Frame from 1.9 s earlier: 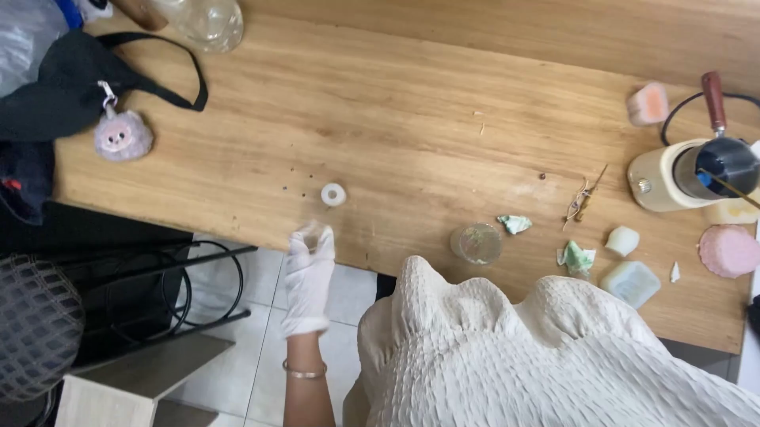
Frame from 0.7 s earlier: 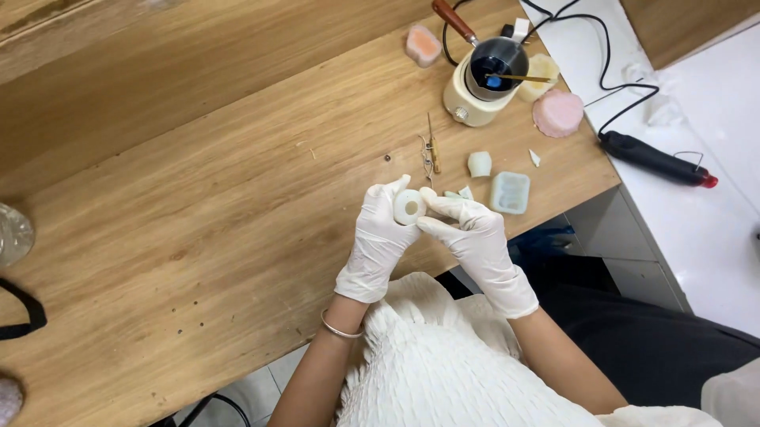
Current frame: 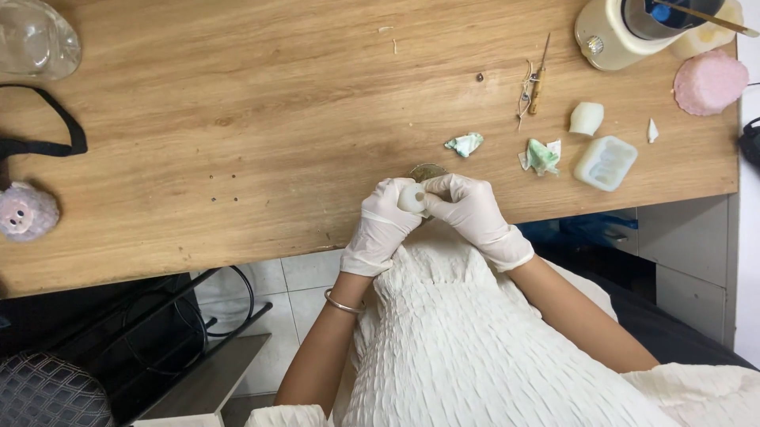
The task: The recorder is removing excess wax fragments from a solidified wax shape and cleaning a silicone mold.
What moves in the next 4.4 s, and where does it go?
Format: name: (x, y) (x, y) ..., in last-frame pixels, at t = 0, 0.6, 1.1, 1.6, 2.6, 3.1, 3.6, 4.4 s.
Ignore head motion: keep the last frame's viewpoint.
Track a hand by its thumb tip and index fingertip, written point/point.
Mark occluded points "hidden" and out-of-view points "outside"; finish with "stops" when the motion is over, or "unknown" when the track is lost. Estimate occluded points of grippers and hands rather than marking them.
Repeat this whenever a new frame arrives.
small round white silicone mold: (412, 198) (403, 195) (411, 200) (397, 180) (407, 183) (415, 187) stops
left hand: (425, 204)/(411, 185) (421, 205)/(401, 175) (407, 195)/(406, 185) (413, 192)/(395, 170) (411, 190)/(400, 170) (405, 177)/(403, 157) (406, 181)/(410, 160) (431, 193)/(414, 150)
right hand: (424, 200)/(423, 193) (433, 193)/(434, 183) (411, 200)/(414, 200) (427, 190)/(421, 173) (440, 176)/(427, 162) (412, 185)/(413, 192) (413, 184)/(415, 186) (431, 198)/(431, 162)

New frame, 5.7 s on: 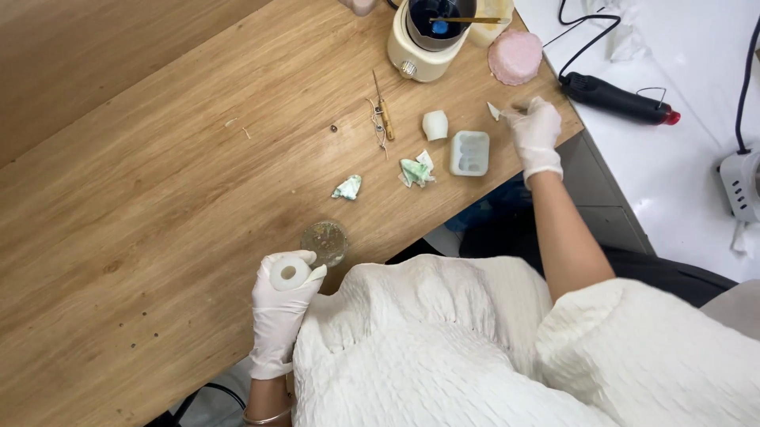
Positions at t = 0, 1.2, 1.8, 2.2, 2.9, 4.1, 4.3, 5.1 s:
small round white silicone mold: (289, 274) (286, 277) (278, 265) (280, 255) (275, 249) (281, 252) (279, 253) (270, 247)
small pointed white tissue piece: (494, 111) (298, 266) (303, 265) (300, 268) (293, 252) (287, 238) hidden hidden
left hand: (321, 269)/(301, 257) (314, 281)/(294, 265) (303, 264)/(277, 254) (304, 251)/(275, 245) (290, 244)/(266, 235) (306, 256)/(279, 236) (306, 253)/(286, 234) (301, 252)/(277, 236)
right hand: (500, 112)/(510, 106) (310, 252)/(286, 260) (304, 268)/(303, 262) (303, 266)/(297, 263) (297, 261)/(295, 252) (294, 243)/(275, 233) (294, 260)/(271, 254) (317, 249)/(290, 250)

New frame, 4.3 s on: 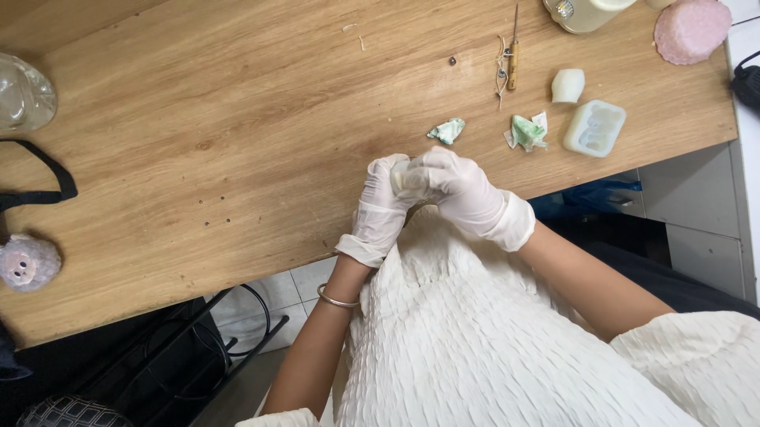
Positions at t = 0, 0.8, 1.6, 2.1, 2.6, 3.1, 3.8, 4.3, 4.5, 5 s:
left hand: (429, 184)/(412, 161) (428, 182)/(403, 160) (377, 139)/(421, 161) (346, 144)/(410, 160) (382, 139)/(413, 149) (381, 155)/(432, 161) (389, 155)/(433, 158) (393, 166)/(429, 175) (379, 164)/(430, 173) (370, 162)/(419, 169)
right hand: (419, 187)/(403, 174) (446, 183)/(424, 174) (442, 170)/(420, 155) (437, 194)/(414, 181) (446, 196)/(437, 179) (428, 177)/(424, 159) (430, 182)/(420, 162) (440, 201)/(425, 198) (440, 191)/(424, 182) (424, 183)/(419, 168)

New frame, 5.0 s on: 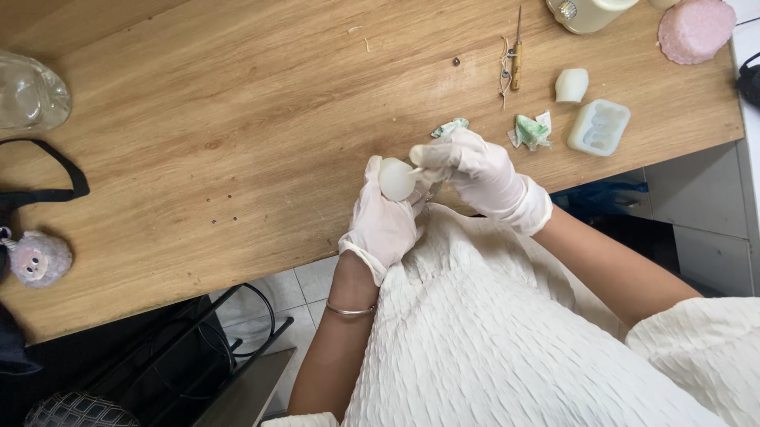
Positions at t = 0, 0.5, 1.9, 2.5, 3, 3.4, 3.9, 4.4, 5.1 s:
small round white silicone mold: (397, 179) (367, 158) (402, 165) (402, 164) (409, 167) (417, 173) (420, 180) (407, 169) (394, 153)
small pointed white tissue piece: (417, 171) hidden hidden (421, 176) (424, 159) hidden hidden hidden (448, 145)
left hand: (372, 160)/(421, 167) (326, 139)/(395, 130) (335, 140)/(407, 135) (357, 148)/(403, 136) (379, 154)/(406, 138) (393, 161)/(411, 144) (393, 164)/(412, 151) (340, 152)/(405, 138) (358, 125)/(413, 129)
right hand: (426, 181)/(421, 166) (454, 205)/(436, 183) (437, 149)/(425, 137) (448, 177)/(422, 160) (438, 160)/(428, 149) (452, 157)/(430, 139) (454, 171)/(423, 158) (444, 193)/(425, 185) (467, 148)/(462, 132)

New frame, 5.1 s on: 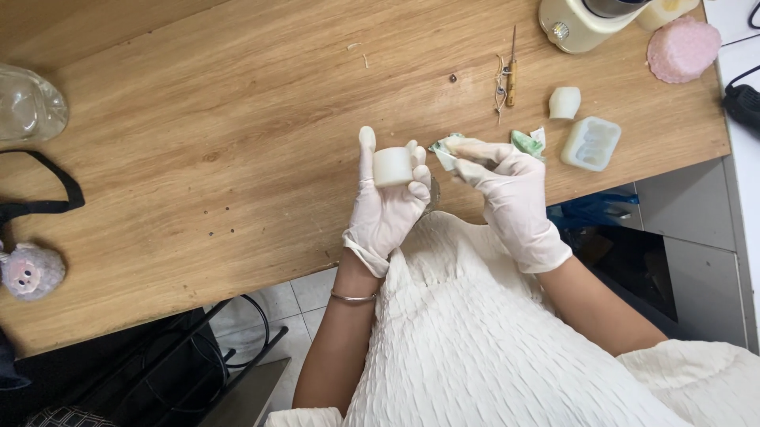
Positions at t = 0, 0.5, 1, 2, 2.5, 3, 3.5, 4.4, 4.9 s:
small round white silicone mold: (393, 166) (407, 171) (409, 178) (341, 156) (329, 177) stops
small pointed white tissue piece: (445, 159) (422, 166) (412, 185) (438, 187) (443, 178) (439, 193) (434, 197) (440, 197) (433, 211)
left hand: (358, 138)/(412, 143) (386, 140)/(419, 148) (396, 146)/(419, 150) (356, 150)/(331, 130) (425, 181)/(407, 143) (438, 202)/(439, 188) (430, 201)/(436, 196) (430, 209)/(437, 202) (417, 214)/(423, 211)
right hand: (464, 162)/(458, 147) (437, 171)/(433, 160) (435, 189)/(427, 177) (457, 185)/(446, 172) (462, 184)/(457, 181) (456, 190)/(449, 171) (458, 194)/(447, 192) (456, 203)/(454, 206) (449, 194)/(444, 204)

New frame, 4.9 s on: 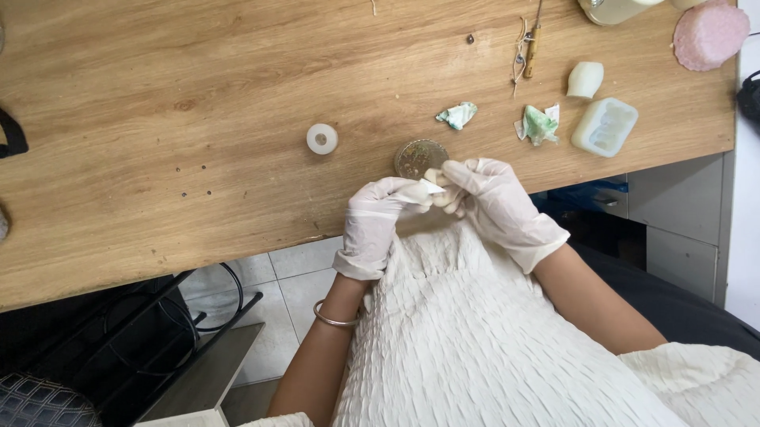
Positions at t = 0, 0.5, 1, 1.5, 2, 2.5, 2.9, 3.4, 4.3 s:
small pointed white tissue piece: (431, 187) (422, 181) (434, 180) (431, 178) (440, 162) (443, 170) (442, 169) (443, 172) (444, 183)
left hand: (414, 190)/(420, 187) (408, 185)/(412, 175) (432, 191)/(429, 175) (424, 187)/(425, 172) (419, 171)/(430, 156) (430, 175)/(437, 164) (427, 173)/(433, 164) (444, 182)/(441, 164) (434, 190)/(437, 171)
right hand: (450, 169)/(443, 180) (443, 177)/(432, 173) (448, 177)/(446, 179) (445, 182)/(436, 177) (457, 169)/(444, 164) (452, 174)/(444, 172) (454, 175)/(445, 172) (460, 174)/(455, 172) (454, 199)/(445, 185)

